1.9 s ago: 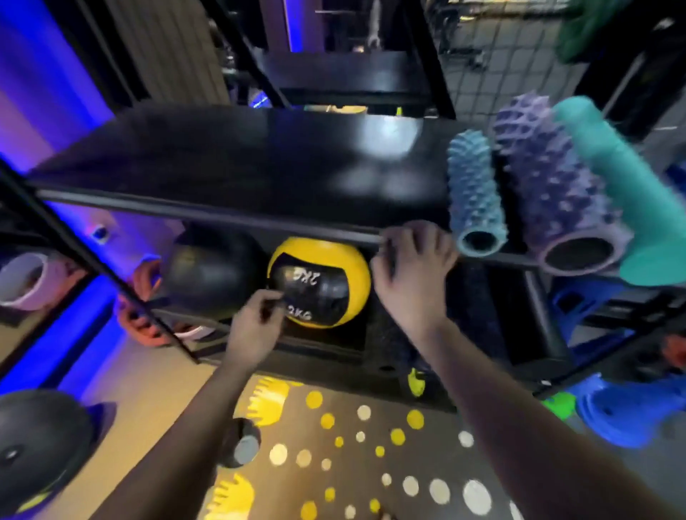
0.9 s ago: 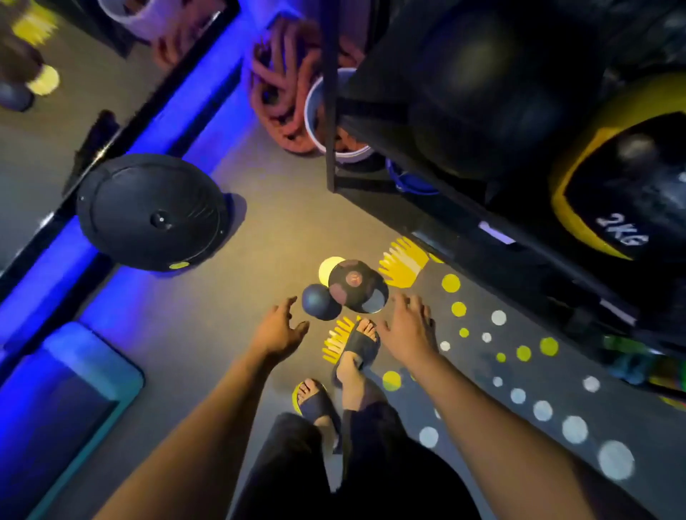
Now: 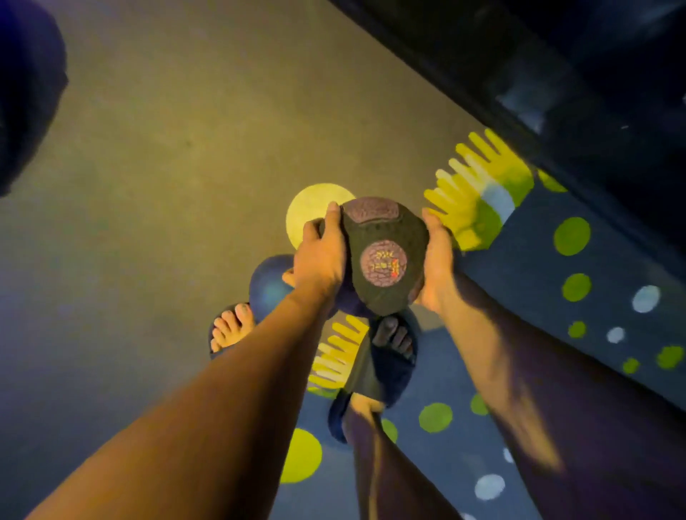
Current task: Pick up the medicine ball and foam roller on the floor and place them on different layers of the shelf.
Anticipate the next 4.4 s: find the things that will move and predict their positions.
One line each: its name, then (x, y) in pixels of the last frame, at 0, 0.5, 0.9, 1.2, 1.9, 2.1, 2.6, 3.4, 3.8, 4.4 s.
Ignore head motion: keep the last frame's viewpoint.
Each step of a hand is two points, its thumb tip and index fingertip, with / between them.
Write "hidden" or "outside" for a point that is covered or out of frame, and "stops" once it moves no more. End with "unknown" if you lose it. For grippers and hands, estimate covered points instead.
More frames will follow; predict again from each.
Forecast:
small blue ball: (274, 287) (274, 287) (274, 287) (274, 287) (274, 287) (274, 287) (274, 287) (274, 287) (274, 287) (302, 318)

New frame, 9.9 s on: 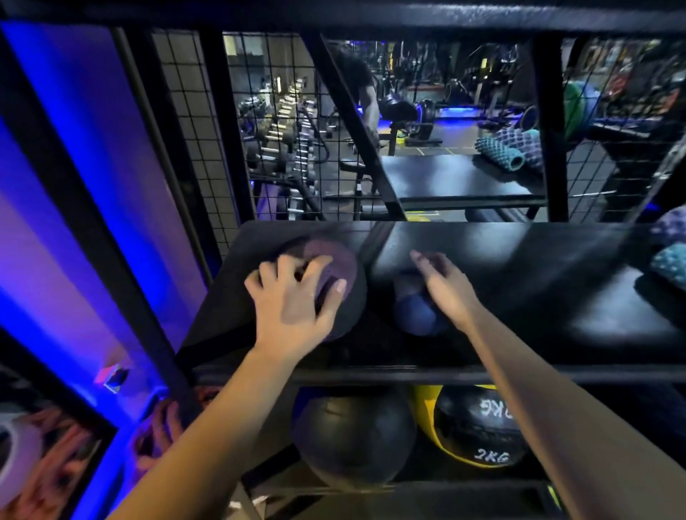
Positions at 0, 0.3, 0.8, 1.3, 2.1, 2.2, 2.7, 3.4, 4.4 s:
black and maroon medicine ball: (318, 287) (317, 304) (310, 305) (315, 304) hidden hidden hidden hidden hidden
small blue ball: (421, 305) (411, 319) (410, 322) (422, 322) (417, 318) stops
purple knobbly foam roller: (672, 227) (672, 227) (672, 227) (672, 227) (672, 227) (672, 227) outside outside (626, 269)
small teal spiky foam roller: (671, 265) (671, 265) (671, 265) (671, 265) (671, 265) (671, 265) outside outside outside
left hand: (333, 282)/(317, 262) (336, 274)/(334, 249) (334, 265)/(324, 249) (337, 262)/(327, 239) outside outside outside outside outside
right hand: (412, 259)/(417, 259) (402, 297)/(399, 283) (397, 317)/(402, 288) (431, 286)/(422, 271) outside outside outside outside outside

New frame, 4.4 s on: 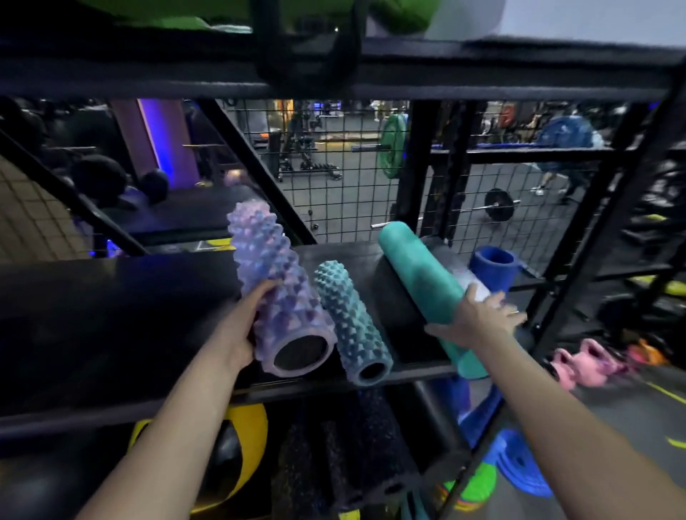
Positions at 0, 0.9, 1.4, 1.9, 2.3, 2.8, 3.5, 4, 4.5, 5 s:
purple knobbly foam roller: (279, 289) (150, 331) (217, 318) (334, 272) (323, 290) (366, 296) (374, 294) stops
small teal spiky foam roller: (353, 321) (353, 321) (355, 315) (444, 291) (475, 301) (477, 300) (480, 295) (485, 299) (479, 297) (476, 294)
smooth green foam roller: (434, 295) (276, 307) (409, 293) (409, 293) (409, 293) (409, 293) (409, 293) (416, 288) (429, 289) (429, 289)
left hand: (285, 280)/(287, 291) (157, 337)/(154, 325) (228, 320)/(224, 302) (348, 267)/(343, 274) (349, 281)/(343, 285) (405, 293)/(365, 289) (414, 290)/(359, 279) stops
right hand: (425, 327)/(482, 288) (260, 325)/(298, 312) (329, 326)/(368, 293) (435, 305)/(448, 295) (464, 316)/(480, 298) (480, 302)/(486, 294) (479, 293)/(481, 279) (443, 383)/(444, 318) (472, 333)/(482, 289) (494, 333)/(487, 304)

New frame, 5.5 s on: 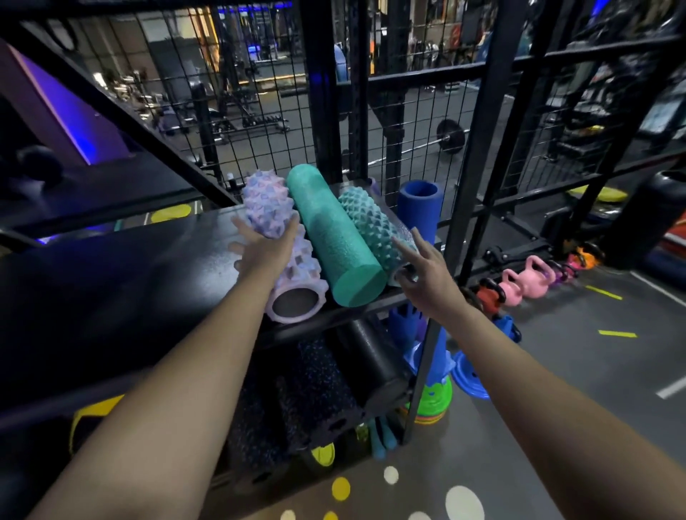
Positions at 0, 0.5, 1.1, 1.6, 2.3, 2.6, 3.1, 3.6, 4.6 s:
purple knobbly foam roller: (283, 244) (266, 254) hidden hidden hidden hidden hidden hidden hidden
large blue-speckled black foam roller: (319, 391) (319, 391) (319, 391) (319, 391) (319, 391) (319, 391) (319, 391) (291, 366) (251, 381)
small blue-speckled black foam roller: (287, 407) (287, 407) (287, 407) (276, 398) (274, 397) (273, 397) (289, 373) stops
left hand: (296, 212)/(244, 225) (274, 409)/(274, 395) (237, 506)/(223, 480) (241, 467)/(224, 430) (238, 459)/(228, 423) (239, 457)/(229, 424) (266, 447)/(258, 420) (313, 403)/(292, 395) (256, 410)/(226, 404)
right hand: (400, 273)/(393, 238) (363, 413)/(362, 403) (280, 485)/(282, 498) (284, 438)/(285, 450) (275, 435)/(287, 444) (274, 434)/(283, 443) (329, 466)/(325, 456) (319, 405)/(333, 402) (286, 404)/(288, 420)

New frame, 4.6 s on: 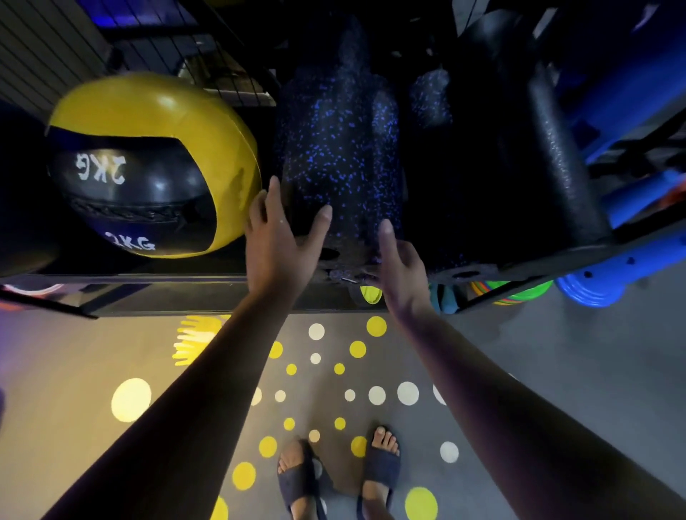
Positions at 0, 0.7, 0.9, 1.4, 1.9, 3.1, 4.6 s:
smooth black foam roller: (531, 145) (531, 145) (531, 145) (531, 145) (523, 157) (414, 156) (404, 144)
small blue-speckled black foam roller: (384, 172) (384, 172) (384, 172) (384, 172) (399, 150) (478, 174) (478, 174)
short blue-speckled black foam roller: (442, 172) (440, 173) (437, 175) (437, 176) (467, 184) (467, 184) (535, 180)
left hand: (327, 210)/(275, 182) (376, 219)/(358, 163) (375, 220)/(357, 162) (377, 220)/(359, 162) (434, 223)/(427, 178) (401, 212)/(409, 173) (447, 261)/(467, 203)
right hand: (381, 219)/(369, 245) (440, 238)/(426, 270) (439, 245)/(435, 279) (435, 253)/(432, 277) (540, 226)/(584, 223) (440, 207)/(471, 214) (527, 257)/(506, 271)

